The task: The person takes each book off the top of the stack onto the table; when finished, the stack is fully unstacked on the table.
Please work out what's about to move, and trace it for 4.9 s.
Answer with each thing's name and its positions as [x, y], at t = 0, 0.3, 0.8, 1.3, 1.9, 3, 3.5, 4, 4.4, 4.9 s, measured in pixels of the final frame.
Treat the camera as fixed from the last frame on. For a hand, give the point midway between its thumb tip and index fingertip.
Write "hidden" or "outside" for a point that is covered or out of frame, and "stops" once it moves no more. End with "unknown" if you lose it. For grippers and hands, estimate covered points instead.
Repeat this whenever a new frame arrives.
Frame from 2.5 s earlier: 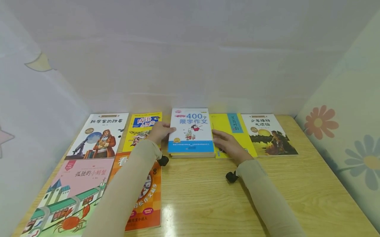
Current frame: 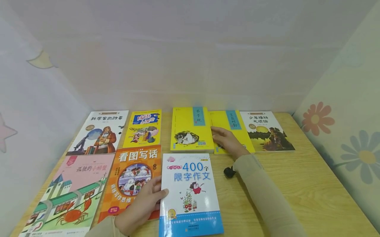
yellow Di Zi Gui book: [192, 128] [192, 128] [192, 128] [192, 128] [193, 128] [198, 131] [212, 134] [235, 158] [248, 181] [243, 189]
left hand: [163, 181] [161, 179] [157, 166] [162, 136] [168, 133] stops
right hand: [206, 131] [207, 130] [206, 131] [203, 133] [205, 132] [212, 132] [228, 137] [252, 158] [266, 180] [260, 188]

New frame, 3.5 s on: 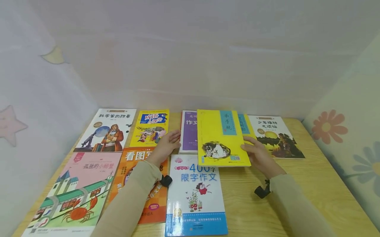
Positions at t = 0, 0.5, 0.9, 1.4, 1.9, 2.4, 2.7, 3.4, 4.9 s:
yellow Di Zi Gui book: [221, 137] [245, 163] [257, 188] [252, 196] [249, 194] stops
purple composition book: [196, 132] [196, 132] [196, 132] [196, 132] [196, 132] [196, 132] [196, 132] [196, 132] [217, 122]
right hand: [236, 140] [261, 164] [275, 187] [269, 195] [264, 192] [253, 161] [228, 147] [216, 142] [224, 135]

